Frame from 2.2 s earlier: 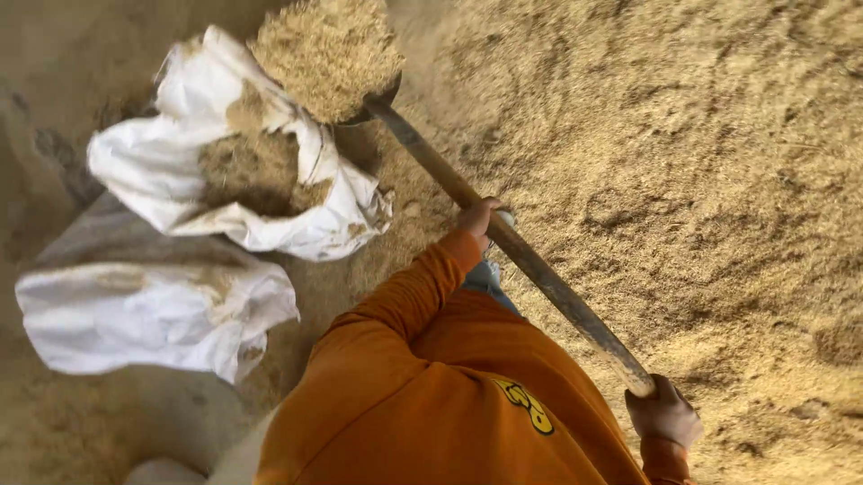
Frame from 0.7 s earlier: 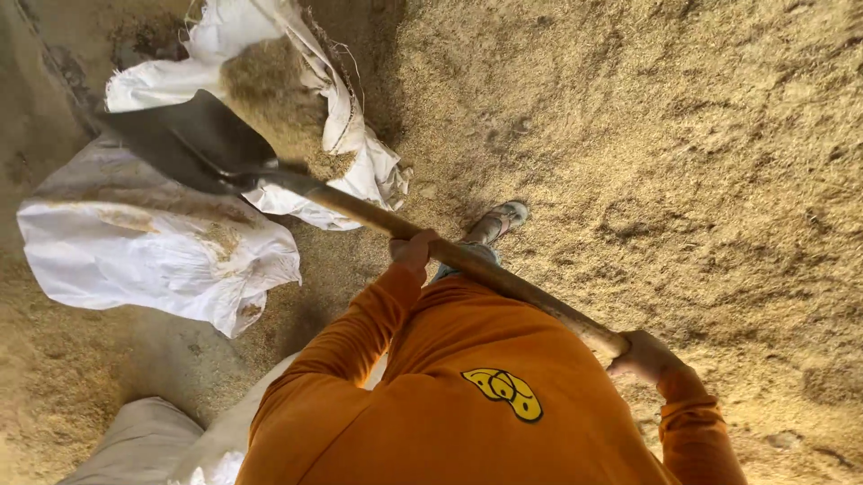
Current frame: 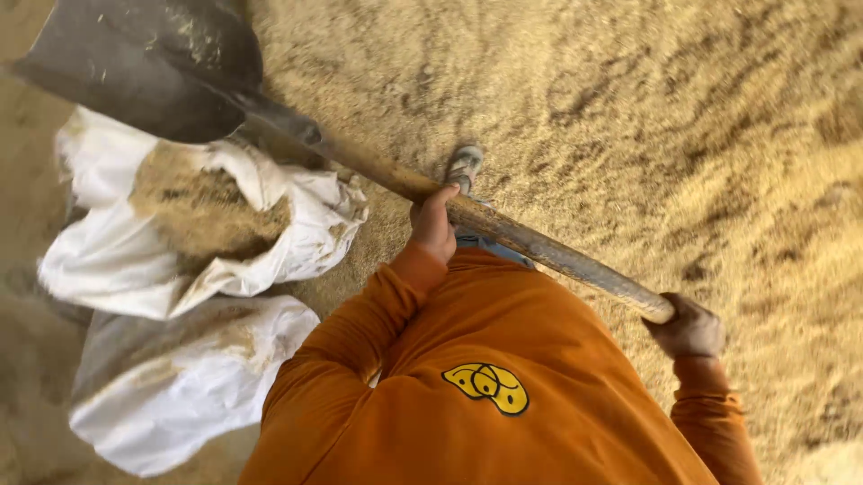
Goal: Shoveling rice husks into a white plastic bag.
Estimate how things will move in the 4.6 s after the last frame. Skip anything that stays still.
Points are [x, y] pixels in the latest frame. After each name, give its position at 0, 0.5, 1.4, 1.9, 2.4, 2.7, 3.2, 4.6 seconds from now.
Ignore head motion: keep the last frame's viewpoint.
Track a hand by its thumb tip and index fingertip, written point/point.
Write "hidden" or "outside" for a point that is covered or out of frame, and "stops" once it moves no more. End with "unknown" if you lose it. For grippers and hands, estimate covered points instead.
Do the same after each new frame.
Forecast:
wooden-handled metal shovel: [344, 151] [518, 179] [532, 175] [542, 144] [536, 202] [533, 136] [540, 121] [373, 102]
left hand: [450, 184]/[447, 182] [540, 202]/[532, 207] [540, 219]/[533, 221] [547, 180]/[537, 183] [556, 206]/[545, 210] [541, 156]/[530, 160] [548, 148]/[543, 145] [438, 90]/[441, 101]
right hand: [640, 307]/[655, 297] [573, 395]/[575, 414] [543, 360]/[549, 364] [555, 341]/[567, 341] unknown

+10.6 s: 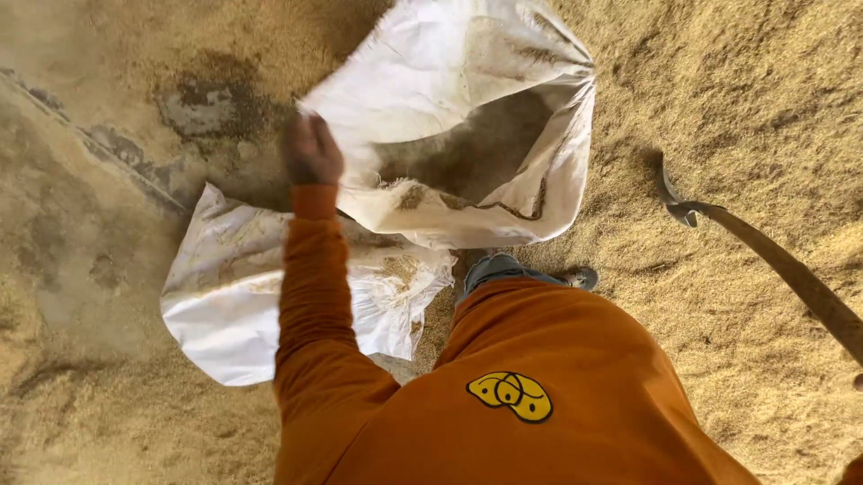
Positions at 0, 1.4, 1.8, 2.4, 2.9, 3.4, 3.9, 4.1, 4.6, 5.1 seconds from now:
wooden-handled metal shovel: hidden hidden hidden [759, 304] [724, 355] [652, 393] [619, 377] [613, 378] [713, 349] [611, 393]
open white plastic bag: [458, 124] [473, 123] [473, 108] [360, 137] [419, 81] stops
left hand: [316, 116]/[313, 118] [530, 111]/[524, 123] [544, 88]/[520, 71] [459, 244]/[454, 236] [625, 252]/[609, 250] [624, 376]/[614, 371] [590, 391]/[577, 377] [589, 385]/[576, 361] [681, 343]/[666, 329] [612, 407]/[607, 405]

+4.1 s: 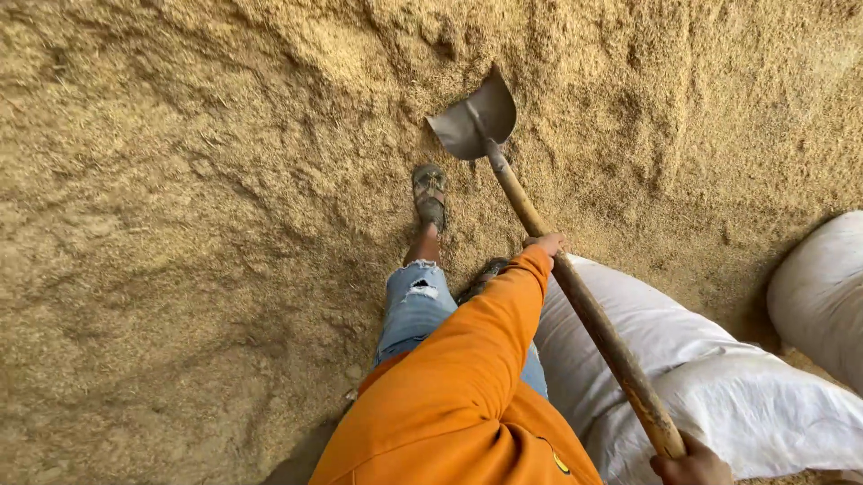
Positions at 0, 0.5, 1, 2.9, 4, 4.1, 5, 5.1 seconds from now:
wooden-handled metal shovel: [537, 229] [465, 153] [555, 236] [502, 154] [516, 162] [499, 159] [380, 60] [370, 48]
left hand: [561, 221]/[532, 230] [480, 141]/[467, 151] [578, 225]/[574, 234] [544, 145]/[543, 151] [529, 143]/[527, 151] [511, 138]/[512, 145] [405, 42]/[405, 54] [407, 43]/[403, 51]
right hand: [655, 452]/[667, 419] [618, 327]/[624, 312] [710, 478]/[710, 446] [617, 331]/[634, 296] unknown

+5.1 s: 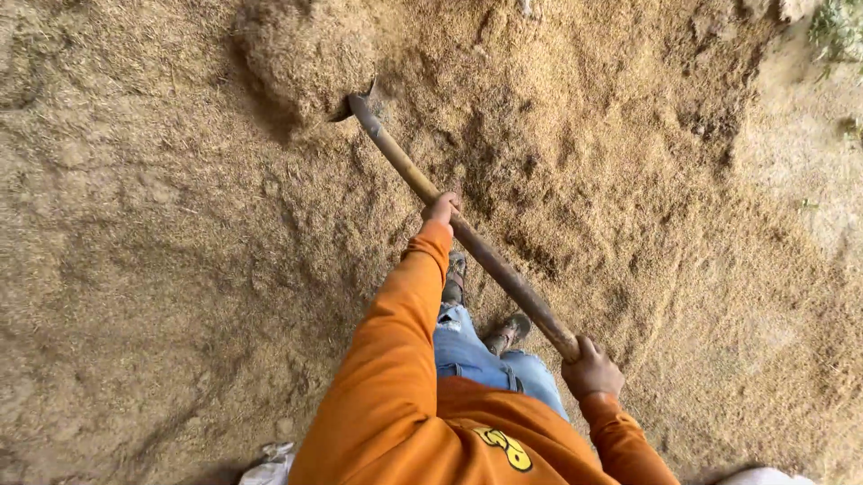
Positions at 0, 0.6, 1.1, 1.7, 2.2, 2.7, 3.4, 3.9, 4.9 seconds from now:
wooden-handled metal shovel: [429, 193] [387, 213] [331, 306] [258, 447] outside outside [339, 307] [348, 291] [277, 325]
left hand: [455, 199]/[450, 203] [429, 210]/[427, 218] [369, 280]/[376, 286] [274, 398]/[280, 394] [240, 451]/[247, 450] [176, 482]/[195, 470] [360, 284]/[365, 289] [371, 269]/[377, 273] [302, 306]/[308, 310]
right hand: [569, 350]/[575, 339] [593, 321]/[596, 317] [576, 279]/[569, 269] [386, 260]/[389, 251] [355, 353]/[351, 342] [391, 355]/[388, 338] [466, 360]/[482, 331] [454, 293]/[471, 285] [396, 324]/[400, 314]

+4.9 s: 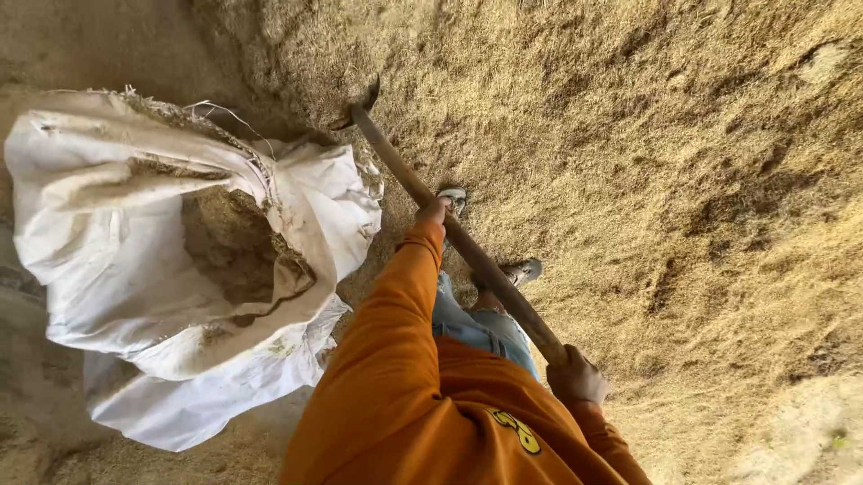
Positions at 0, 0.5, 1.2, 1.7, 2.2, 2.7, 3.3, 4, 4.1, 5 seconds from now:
wooden-handled metal shovel: [426, 202] [421, 185] [286, 249] [238, 312] [231, 268] [241, 267] [307, 140] [498, 228] [512, 228] [626, 127]
left hand: [447, 197]/[445, 203] [451, 186]/[445, 186] [359, 244]/[363, 243] [277, 275]/[283, 271] [256, 237]/[273, 243] [265, 241]/[281, 250] [364, 189]/[366, 194] [511, 247]/[501, 247] [520, 246]/[509, 247] [594, 200]/[570, 184]
right hand: [555, 356]/[559, 346] [572, 343]/[578, 332] [607, 318]/[618, 300] [498, 284]/[515, 281] [526, 338]/[520, 318] [552, 319]/[559, 322] [479, 401]/[500, 382] [388, 429]/[403, 422] [404, 413]/[419, 408] [491, 344]/[500, 343]

